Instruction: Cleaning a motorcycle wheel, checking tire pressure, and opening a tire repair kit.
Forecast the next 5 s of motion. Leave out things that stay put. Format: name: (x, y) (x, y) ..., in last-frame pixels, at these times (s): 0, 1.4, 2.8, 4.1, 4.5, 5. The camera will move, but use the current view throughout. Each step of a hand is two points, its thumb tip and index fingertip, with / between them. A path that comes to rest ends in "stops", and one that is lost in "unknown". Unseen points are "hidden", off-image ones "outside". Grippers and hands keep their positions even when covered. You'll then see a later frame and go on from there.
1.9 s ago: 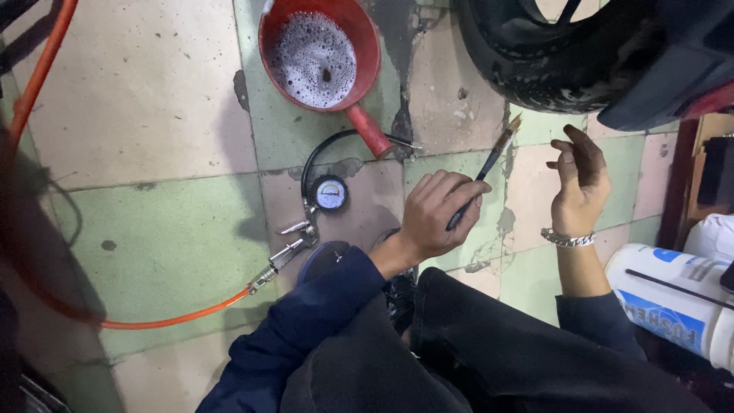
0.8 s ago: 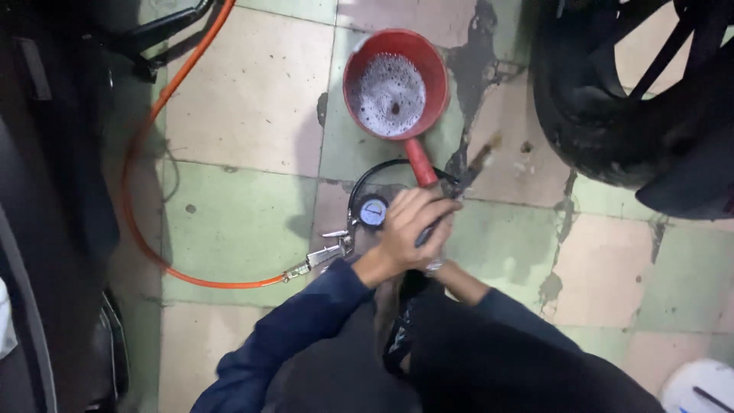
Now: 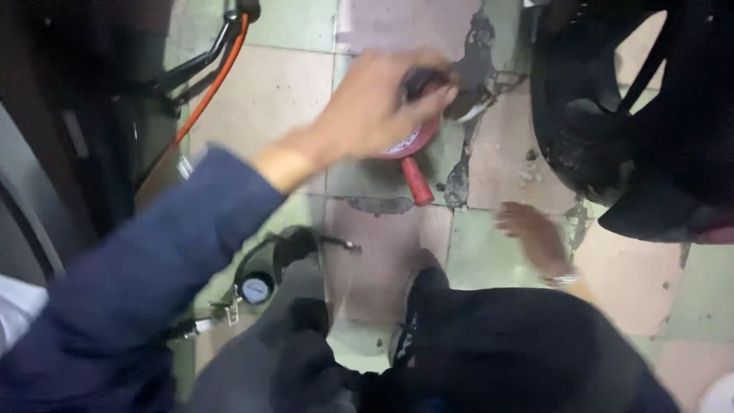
black-handled paintbrush: (445, 92) (482, 63) (507, 88) (381, 68) (516, 92) (516, 100)
left hand: (452, 93)/(454, 86) (456, 58)/(475, 59) (487, 78)/(505, 78) (386, 57)/(390, 64) (495, 81)/(514, 85) (502, 85)/(516, 93)
right hand: (504, 221)/(497, 210) (556, 256)/(623, 206) (557, 246)/(607, 199) (555, 233)/(601, 185) (565, 253)/(613, 202) (576, 244)/(610, 203)

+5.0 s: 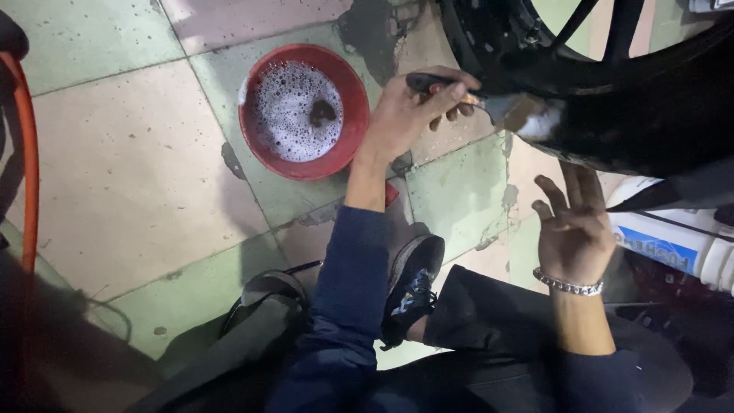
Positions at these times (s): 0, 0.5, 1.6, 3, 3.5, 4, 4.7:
black-handled paintbrush: (482, 102) (471, 100) (438, 78) (435, 65) (427, 78) (428, 106) (500, 226)
black motorcycle wheel: (591, 75) (586, 70) (609, 60) (595, 66) (588, 81) (562, 122) (562, 122)
left hand: (463, 91)/(474, 87) (451, 96)/(463, 86) (432, 69)/(437, 62) (410, 57)/(422, 52) (410, 77)/(418, 67) (433, 99)/(430, 104) (483, 260)/(480, 243)
right hand: (566, 217)/(580, 163) (557, 228)/(590, 167) (544, 198)/(567, 180) (538, 190)/(634, 172) (506, 178)/(571, 153) (465, 183)/(464, 169) (455, 260)/(448, 247)

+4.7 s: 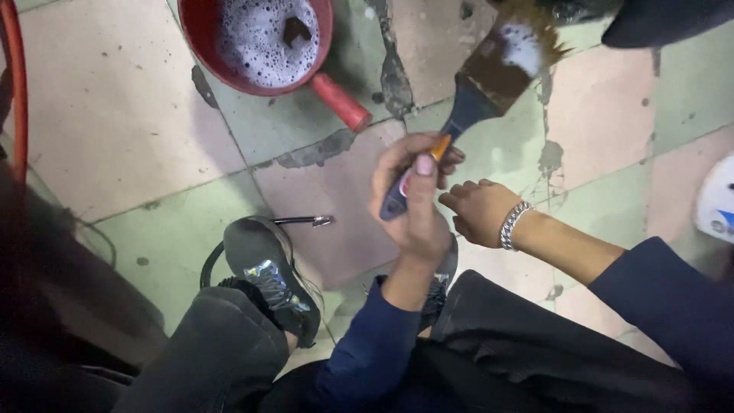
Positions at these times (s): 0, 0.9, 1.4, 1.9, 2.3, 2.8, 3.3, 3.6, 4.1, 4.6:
black-handled paintbrush: (461, 120) (471, 116) (495, 147) (447, 115) (422, 120) (292, 74) (284, 69) (323, 94) (454, 140) (524, 143)
red plastic scoop with handle: (258, 32) (258, 32) (258, 32) (258, 32) (258, 32) (258, 32) (254, 22) (296, 48) (451, 96) (535, 105)
left hand: (424, 157)/(428, 140) (462, 143)/(464, 123) (478, 189)/(480, 159) (436, 144)/(438, 128) (413, 144)/(414, 128) (317, 105)/(279, 79) (266, 93)/(241, 95) (276, 101)/(250, 100) (417, 96)/(395, 71) (537, 126)/(529, 71)
right hand: (457, 220)/(451, 205) (452, 209)/(459, 203) (457, 212)/(454, 205) (455, 211)/(457, 206) (444, 202)/(437, 187) (369, 142)/(373, 103) (341, 122)/(341, 111) (379, 143)/(375, 133) (497, 196)/(487, 183) (541, 198)/(526, 194)

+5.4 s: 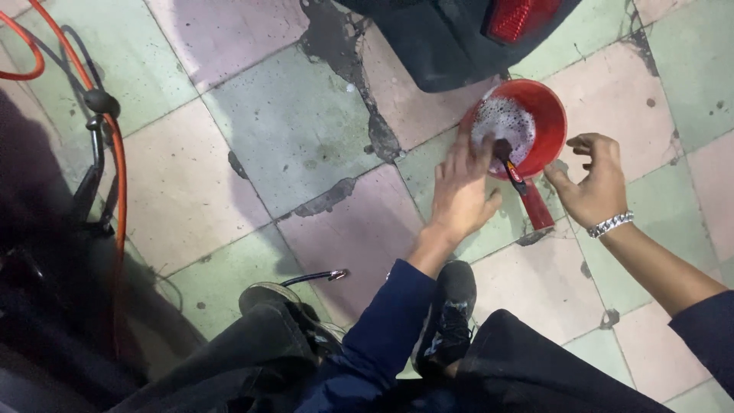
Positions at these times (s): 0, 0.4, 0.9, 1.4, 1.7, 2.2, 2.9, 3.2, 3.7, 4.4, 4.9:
left hand: (495, 192)/(496, 137) (429, 198)/(411, 174) unknown
right hand: (545, 166)/(572, 141) (461, 230)/(452, 204) unknown

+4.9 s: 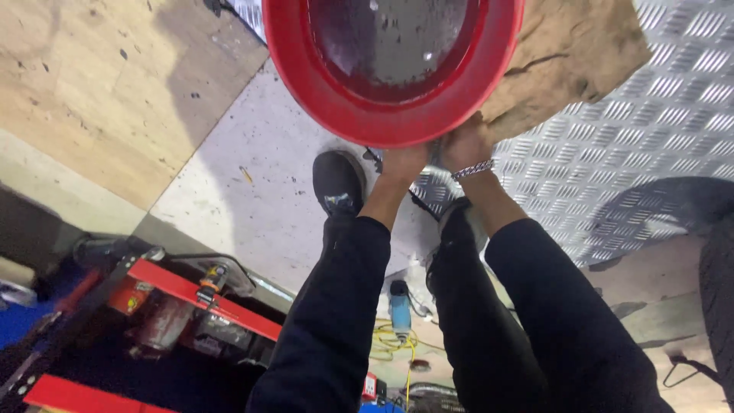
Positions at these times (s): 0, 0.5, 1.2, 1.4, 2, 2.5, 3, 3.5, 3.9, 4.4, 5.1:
left hand: (425, 132)/(427, 108) (428, 142)/(425, 116) outside outside outside outside outside outside outside outside outside
right hand: (445, 129)/(447, 114) (451, 135)/(451, 128) outside outside outside outside outside outside outside outside outside

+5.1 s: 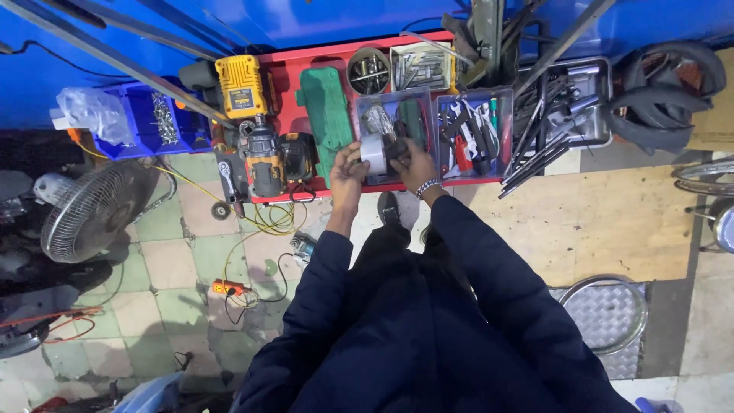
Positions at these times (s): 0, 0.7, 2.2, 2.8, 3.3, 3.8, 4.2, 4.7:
roll of silver tape: (373, 153) (379, 123) (388, 118) (388, 118) (388, 118) (388, 118) hidden hidden
black T-handle tire repair tools: (392, 145) (453, 126) (398, 218) (528, 271) (593, 274) (492, 275) (443, 270) (436, 213)
scissors with red and yellow handles: hidden hidden hidden hidden outside (478, 303) (441, 298) (436, 224)
left hand: (369, 162)/(358, 142) (382, 144)/(370, 119) (374, 194)/(379, 193) (557, 299)/(552, 265) outside (481, 288)/(485, 284) (430, 278)/(442, 260) (419, 229)/(417, 223)
right hand: (389, 162)/(398, 144) (439, 145)/(440, 134) (399, 234)/(405, 215) (502, 278)/(519, 248) (590, 269)/(592, 251) (481, 280)/(476, 265) (428, 281)/(430, 274) (436, 207)/(426, 202)

